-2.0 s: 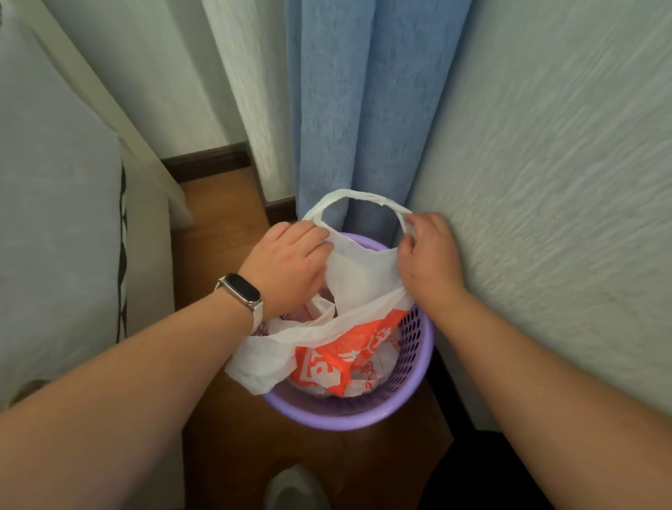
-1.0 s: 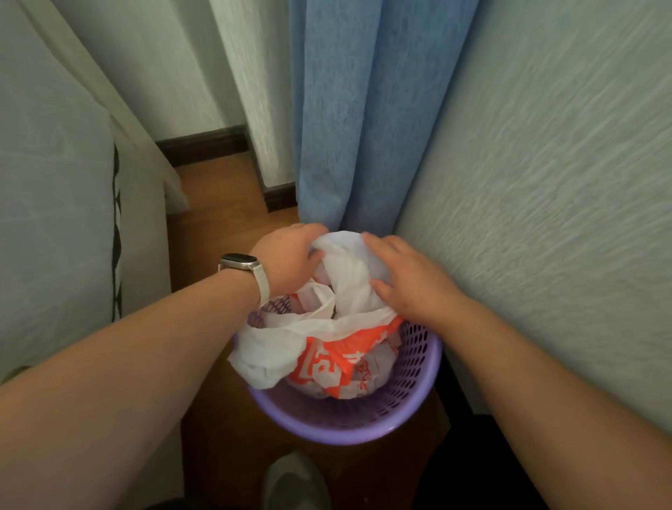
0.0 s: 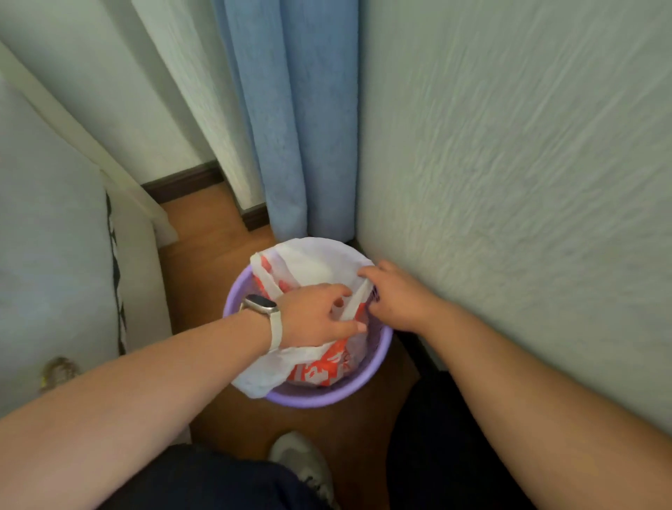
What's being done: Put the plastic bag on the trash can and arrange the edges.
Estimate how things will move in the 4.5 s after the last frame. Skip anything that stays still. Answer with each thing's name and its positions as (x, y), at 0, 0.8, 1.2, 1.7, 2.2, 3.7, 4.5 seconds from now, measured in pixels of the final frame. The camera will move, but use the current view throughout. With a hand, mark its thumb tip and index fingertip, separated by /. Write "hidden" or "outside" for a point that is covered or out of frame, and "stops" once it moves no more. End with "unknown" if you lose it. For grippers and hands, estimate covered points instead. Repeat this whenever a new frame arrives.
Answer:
white plastic bag with red print: (320, 284) (303, 252) (280, 259) (273, 247) (267, 246) (299, 337) (299, 363)
purple perforated trash can: (313, 331) (296, 273) (283, 285) (281, 290) (274, 289) (298, 341) (298, 364)
left hand: (366, 321)/(360, 304) (306, 304)/(314, 283) (289, 309)/(296, 282) (266, 291)/(265, 280) (278, 281)/(259, 291) (259, 276)/(280, 250) (305, 278)/(307, 261)
right hand: (370, 302)/(359, 275) (350, 288)/(349, 271) (331, 276)/(336, 282) (323, 280)/(328, 282) (297, 284)/(309, 285) (312, 287)/(305, 240) (311, 275)/(327, 277)

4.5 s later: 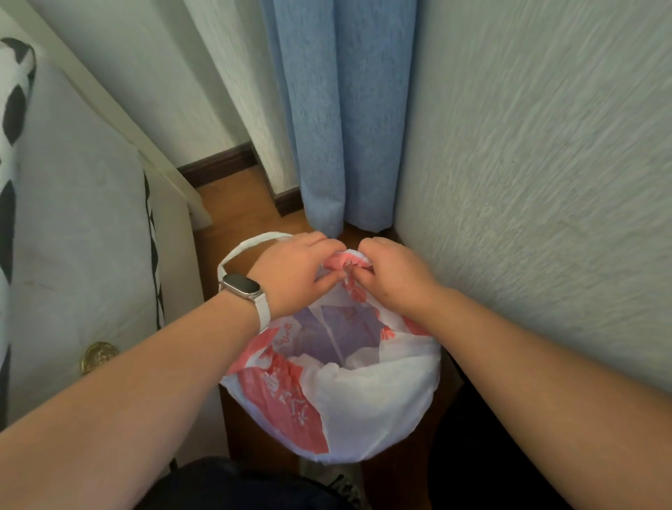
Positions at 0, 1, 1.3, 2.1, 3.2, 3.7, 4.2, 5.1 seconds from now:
white plastic bag with red print: (336, 358) (315, 344) (319, 349) (311, 371) (314, 248) (316, 235) (286, 224) (292, 230)
purple perforated trash can: (336, 360) (315, 347) (317, 352) (308, 371) (317, 262) (324, 296) (302, 310) (310, 339)
left hand: (345, 268)/(347, 249) (282, 261)/(280, 258) (330, 275)/(333, 245) (317, 272)/(313, 265) (348, 319)/(347, 305) (304, 260)/(313, 258) (253, 224)/(272, 226) (253, 208)/(256, 224)
right hand: (350, 265)/(367, 268) (364, 261)/(365, 267) (370, 259)/(369, 270) (342, 293)/(351, 279) (374, 255)/(387, 235) (339, 256)/(351, 239) (310, 216)/(336, 222) (331, 211)/(365, 220)

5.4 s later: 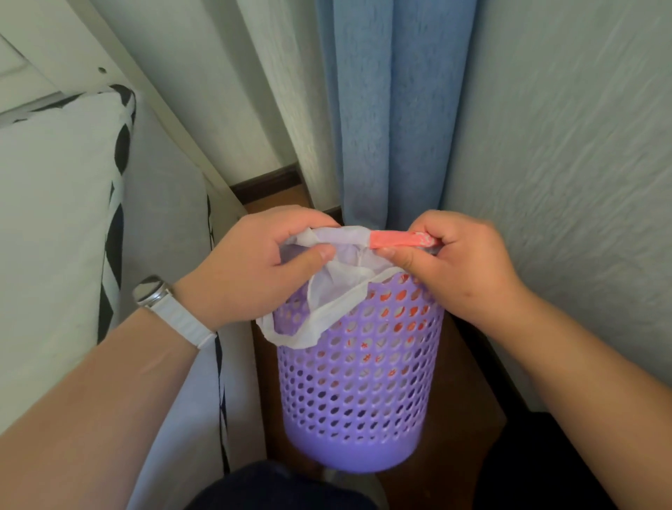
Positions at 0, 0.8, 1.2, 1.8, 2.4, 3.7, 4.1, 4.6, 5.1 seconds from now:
white plastic bag with red print: (349, 258) (352, 247) (356, 253) (366, 238) (362, 224) (370, 235) (368, 226) (370, 238) (371, 218)
purple perforated trash can: (357, 352) (367, 342) (348, 350) (378, 351) (363, 324) (366, 341) (368, 350) (365, 341) (373, 347)
left hand: (331, 242)/(338, 230) (334, 240)/(343, 214) (350, 251)/(348, 242) (355, 245)/(356, 214) (332, 231)/(331, 228) (363, 239)/(356, 237) (340, 224)/(320, 244) (364, 244)/(363, 241) (329, 220)/(322, 240)
right hand: (384, 244)/(413, 252) (393, 227)/(408, 227) (369, 252)/(371, 236) (392, 230)/(400, 226) (389, 224)/(390, 206) (380, 233)/(397, 228) (394, 220)/(406, 202) (378, 240)/(391, 236) (399, 217)/(404, 213)

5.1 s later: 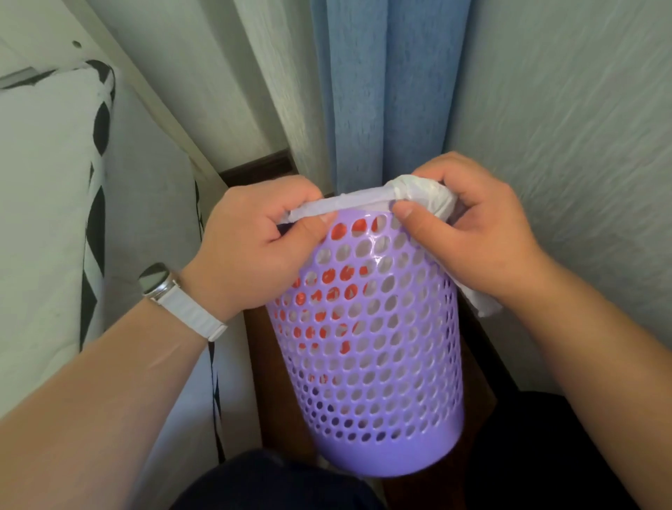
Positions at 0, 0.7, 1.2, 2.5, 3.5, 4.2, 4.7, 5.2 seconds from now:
white plastic bag with red print: (368, 199) (370, 217) (374, 210) (373, 222) (368, 216) (365, 217) (371, 222) (351, 225)
purple perforated trash can: (370, 331) (354, 330) (380, 334) (384, 339) (369, 337) (365, 311) (378, 316) (357, 314)
left hand: (324, 200)/(316, 222) (342, 213)/(336, 223) (340, 214)/(334, 219) (357, 230)/(357, 199) (334, 208)/(343, 195) (328, 200)/(317, 206) (350, 216)/(349, 189) (328, 209)/(338, 210)
right hand: (396, 197)/(401, 194) (368, 224)/(384, 203) (388, 204)/(410, 209) (379, 216)/(405, 208) (397, 202)/(425, 215) (395, 189)/(414, 180) (396, 200)/(422, 198) (381, 212)/(395, 176)

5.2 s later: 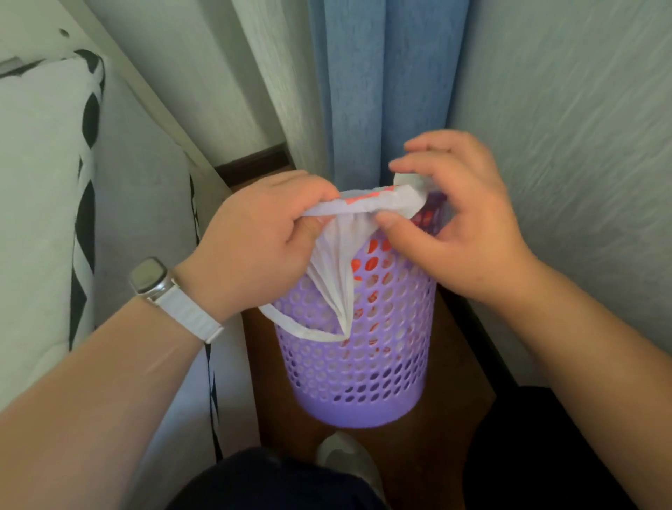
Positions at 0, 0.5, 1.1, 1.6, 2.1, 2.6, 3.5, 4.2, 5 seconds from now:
white plastic bag with red print: (349, 219) (338, 217) (342, 228) (338, 207) (349, 217) (357, 206) (359, 211) (366, 204) (366, 201)
purple perforated trash can: (355, 310) (343, 309) (340, 342) (352, 314) (359, 325) (366, 336) (342, 331) (349, 320) (369, 325)
left hand: (325, 202)/(335, 204) (306, 203)/(317, 206) (349, 233)/(338, 233) (326, 205)/(327, 197) (368, 217)/(353, 216) (336, 200)/(303, 227) (336, 200)/(317, 206) (355, 209)/(350, 175) (334, 204)/(327, 195)
right hand: (379, 206)/(393, 169) (382, 201)/(395, 203) (354, 227)/(375, 212) (368, 218)/(363, 211) (367, 223)/(382, 186) (383, 199)/(393, 193) (381, 206)/(389, 200) (384, 197)/(402, 204) (391, 194)/(417, 204)

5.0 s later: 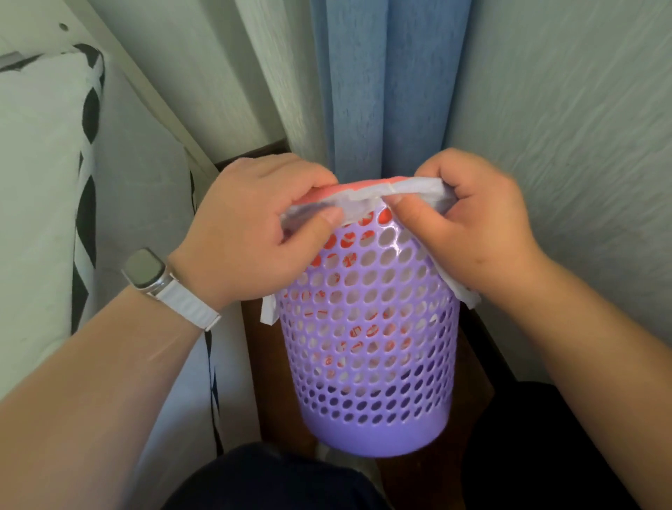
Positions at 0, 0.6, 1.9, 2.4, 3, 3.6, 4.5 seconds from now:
white plastic bag with red print: (368, 197) (370, 192) (371, 197) (364, 207) (366, 202) (365, 201) (374, 210)
purple perforated trash can: (370, 321) (352, 293) (369, 302) (354, 314) (371, 312) (349, 307) (356, 301)
left hand: (335, 200)/(329, 190) (318, 187)/(323, 188) (320, 186)/(321, 197) (349, 196)/(347, 199) (333, 193)/(337, 196) (330, 196)/(335, 197) (327, 193)/(329, 204)
right hand: (393, 189)/(418, 200) (386, 196)/(395, 170) (404, 180)/(421, 182) (374, 199)/(393, 199) (389, 187)/(417, 194) (382, 204)/(390, 191) (391, 200)/(400, 181)

